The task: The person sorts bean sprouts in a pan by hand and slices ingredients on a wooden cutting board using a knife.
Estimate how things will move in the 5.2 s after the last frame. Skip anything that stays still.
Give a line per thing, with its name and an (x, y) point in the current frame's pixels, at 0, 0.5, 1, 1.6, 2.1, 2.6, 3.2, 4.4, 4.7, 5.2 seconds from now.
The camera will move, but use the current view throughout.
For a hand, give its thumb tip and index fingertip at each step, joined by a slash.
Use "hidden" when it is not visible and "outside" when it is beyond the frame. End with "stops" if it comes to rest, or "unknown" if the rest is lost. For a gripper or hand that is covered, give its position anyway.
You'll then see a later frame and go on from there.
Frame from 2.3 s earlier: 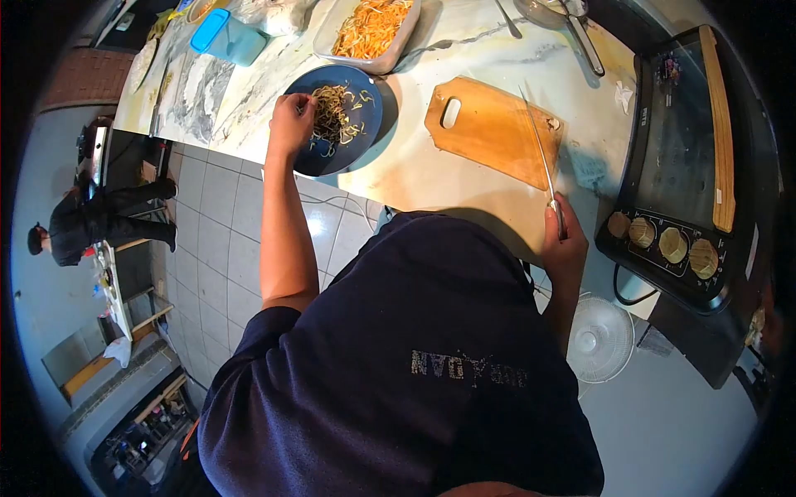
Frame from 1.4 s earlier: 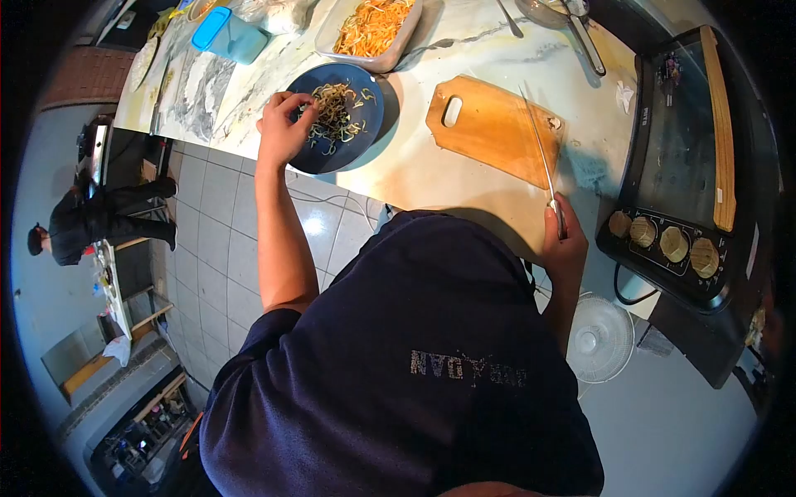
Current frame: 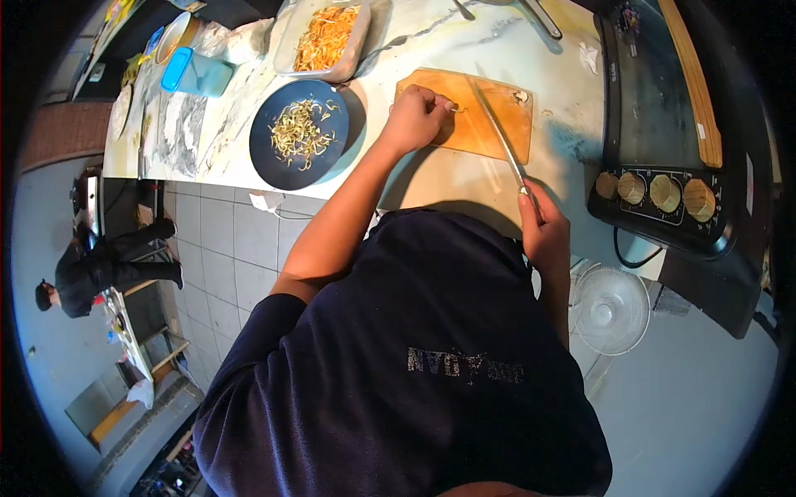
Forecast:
long kitchen knife: (507, 149) (496, 155) (495, 153) (495, 149) (503, 154) (565, 159) (549, 149) (527, 141) stops
bean sprout: (456, 109) (455, 112) (454, 111) (451, 110) (446, 102) (282, 46) hidden hidden hidden hidden
left hand: (450, 105)/(441, 108) (452, 108)/(441, 108) (451, 108)/(441, 109) (450, 108)/(443, 107) (438, 97)/(431, 98) (279, 42)/(273, 40) (272, 92)/(266, 88) (316, 151)/(311, 144) (298, 126)/(302, 128) (278, 126)/(277, 117)
right hand: (525, 195)/(526, 183) (515, 198)/(519, 184) (516, 194)/(518, 184) (520, 188)/(523, 179) (516, 194)/(521, 182) (572, 195)/(574, 187) (562, 187)/(566, 180) (545, 181)/(548, 169) stops

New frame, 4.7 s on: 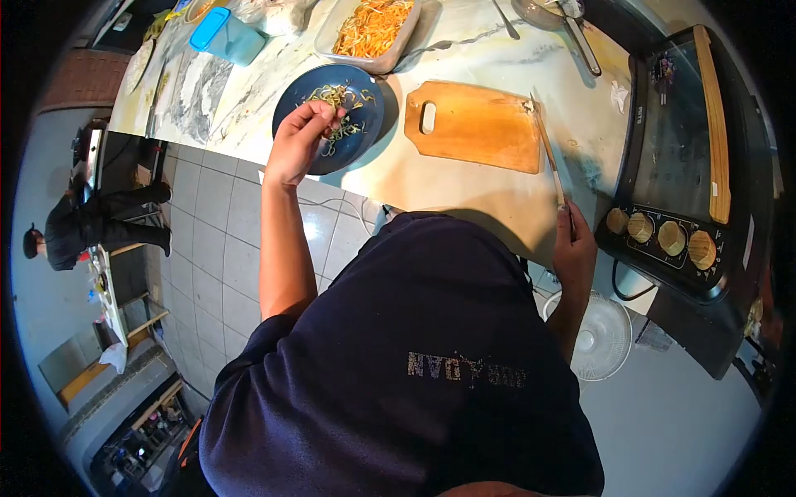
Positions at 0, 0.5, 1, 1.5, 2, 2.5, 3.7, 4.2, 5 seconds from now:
long kitchen knife: (552, 166) (549, 167) (544, 167) (543, 164) (541, 163) (543, 165) (541, 165) (540, 164) (538, 174)
bean sprout: hidden hidden hidden hidden hidden hidden (307, 116) (341, 103) (467, 121)
left hand: (333, 110)/(336, 113) (309, 106)/(309, 97) (311, 122)/(310, 112) (318, 117)/(314, 111) (301, 105)/(298, 104) (302, 107)/(300, 102) (309, 116)/(304, 119) (339, 100)/(342, 99) (459, 120)/(461, 109)
right hand: (563, 208)/(567, 197) (562, 208)/(562, 197) (557, 206)/(557, 194) (556, 205)/(557, 192) (555, 204)/(555, 192) (555, 207)/(557, 194) (552, 209)/(555, 195) (552, 208)/(555, 195) (547, 215)/(550, 202)

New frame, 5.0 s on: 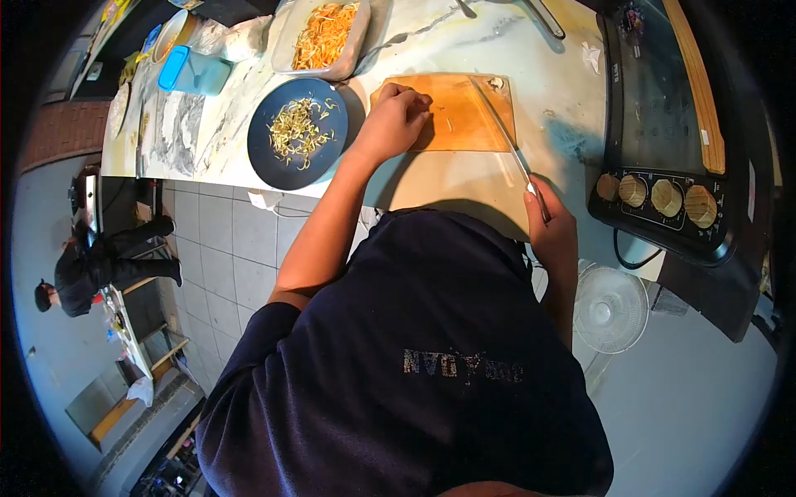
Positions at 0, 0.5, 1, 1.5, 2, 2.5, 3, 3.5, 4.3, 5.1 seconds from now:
long kitchen knife: (514, 152) (521, 150) (569, 170) (555, 171) (516, 153) (487, 152) (484, 154) (513, 153) (520, 157) (547, 157)
wooden cutting board: (448, 113) (448, 113) (448, 113) (448, 113) (448, 113) (448, 113) (448, 113) (448, 113) (484, 115) (463, 123)
bean sprout: (432, 111) (443, 116) (446, 118) (449, 120) (452, 122) (454, 118) (452, 119) (452, 109) hidden hidden
left hand: (424, 111)/(424, 99) (441, 105)/(437, 101) (523, 111)/(528, 110) (473, 99)/(479, 89) (442, 122)/(443, 113) (450, 119)/(446, 114) (450, 119)/(445, 113) (438, 111)/(438, 107) (473, 146)/(459, 89) (437, 111)/(435, 101)
right hand: (530, 192)/(532, 178) (536, 192)/(538, 179) (572, 215)/(576, 202) (558, 211)/(564, 198) (530, 201)/(533, 188) (509, 195)/(511, 183) (501, 195)/(504, 183) (524, 196)/(527, 183) (533, 201)/(533, 189) (555, 197)/(556, 186)

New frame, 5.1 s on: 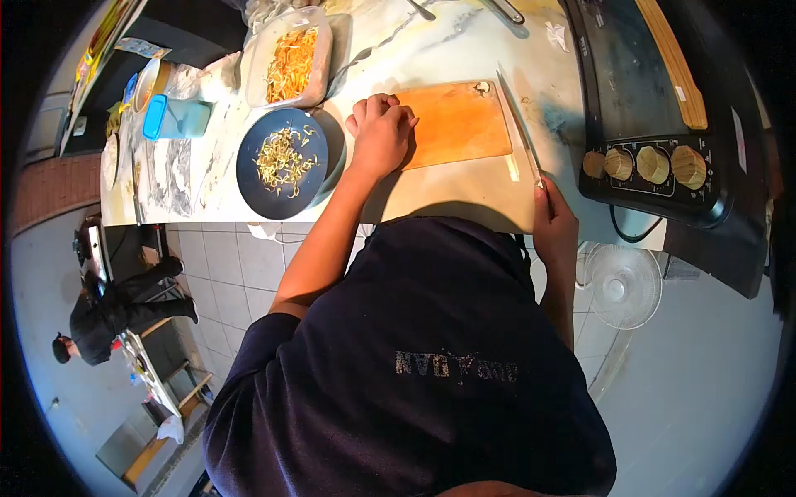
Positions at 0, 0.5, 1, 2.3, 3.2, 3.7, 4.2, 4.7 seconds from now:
long kitchen knife: (527, 145) (563, 180) (554, 178) (546, 169) (505, 120) (491, 104) stops
wooden cutting board: (439, 125) (439, 125) (441, 125) (446, 54) (414, 41) stops
left hand: (411, 120)/(408, 109) (517, 101)/(505, 93) (459, 155)/(471, 98) (434, 67)/(453, 43) (411, 11)/(417, 3) (413, 14)/(416, 8) stops
right hand: (541, 185)/(541, 172) (564, 224)/(565, 213) (555, 224)/(557, 214) (550, 210)/(553, 197) (523, 165)/(525, 149) (514, 148)/(519, 129) stops

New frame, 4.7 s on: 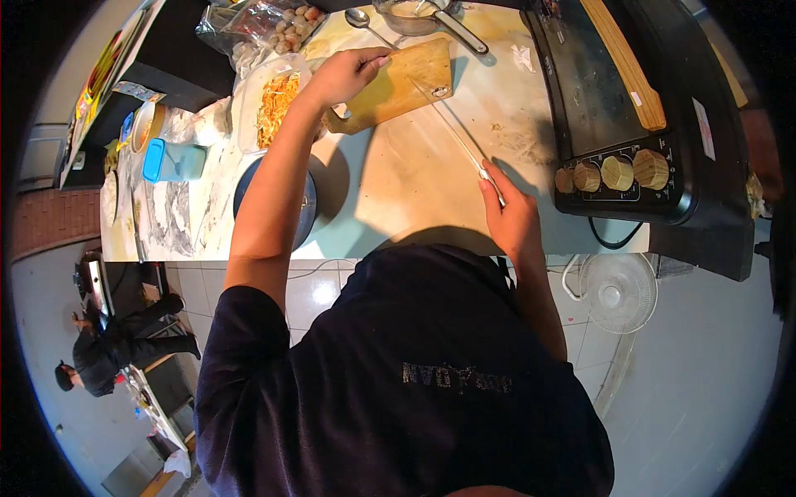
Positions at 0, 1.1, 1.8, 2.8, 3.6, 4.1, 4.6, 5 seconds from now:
long kitchen knife: (461, 139) (462, 141) (477, 148) (504, 141) (473, 167) (521, 162) (515, 173) (493, 171)
wooden cutting board: (389, 86) (389, 85) (387, 88) (392, 91) (383, 85) (410, 124) (402, 154) (411, 164)
left hand: (386, 60)/(389, 50) (385, 60)/(389, 52) (380, 61)/(384, 55) (386, 68)/(387, 60) (379, 64)/(381, 53) (405, 144)/(405, 133) (408, 193)/(409, 177) (411, 192)/(412, 174)
right hand: (483, 181)/(487, 162) (484, 179)/(486, 164) (501, 189)/(503, 176) (515, 186)/(524, 168) (495, 203)/(497, 188) (538, 217)/(540, 202) (531, 228)/(535, 210) (513, 220)/(518, 203)

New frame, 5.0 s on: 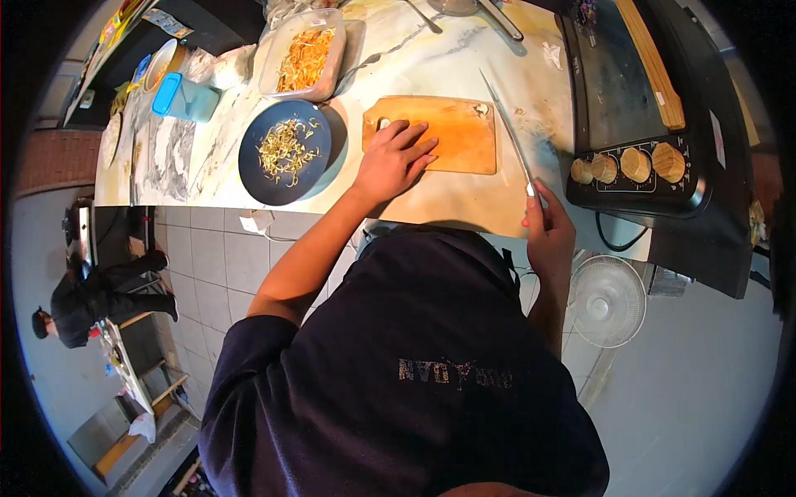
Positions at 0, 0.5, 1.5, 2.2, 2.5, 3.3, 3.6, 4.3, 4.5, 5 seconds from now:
long kitchen knife: (516, 147) (503, 140) (482, 126) (481, 125) (483, 125) (458, 152) (461, 150) (460, 148) (458, 147) (463, 156)
bean sprout: hidden hidden hidden hidden (258, 147) (424, 129) (424, 127) (419, 128) stops
left hand: (429, 156)/(434, 139) (424, 160)/(427, 135) (272, 160)/(267, 157) (264, 158)/(262, 152) (257, 151)/(254, 148) (419, 127)/(412, 123) (419, 125)/(412, 122) (417, 125)/(412, 119) stops
right hand: (531, 196)/(535, 183) (521, 186)/(524, 173) (507, 169)/(508, 155) (505, 170)/(508, 156) (507, 168)/(509, 154) (489, 194)/(487, 176) (490, 189)/(488, 174) (491, 184)/(487, 171) (489, 182)/(487, 170) (489, 194)/(488, 178)

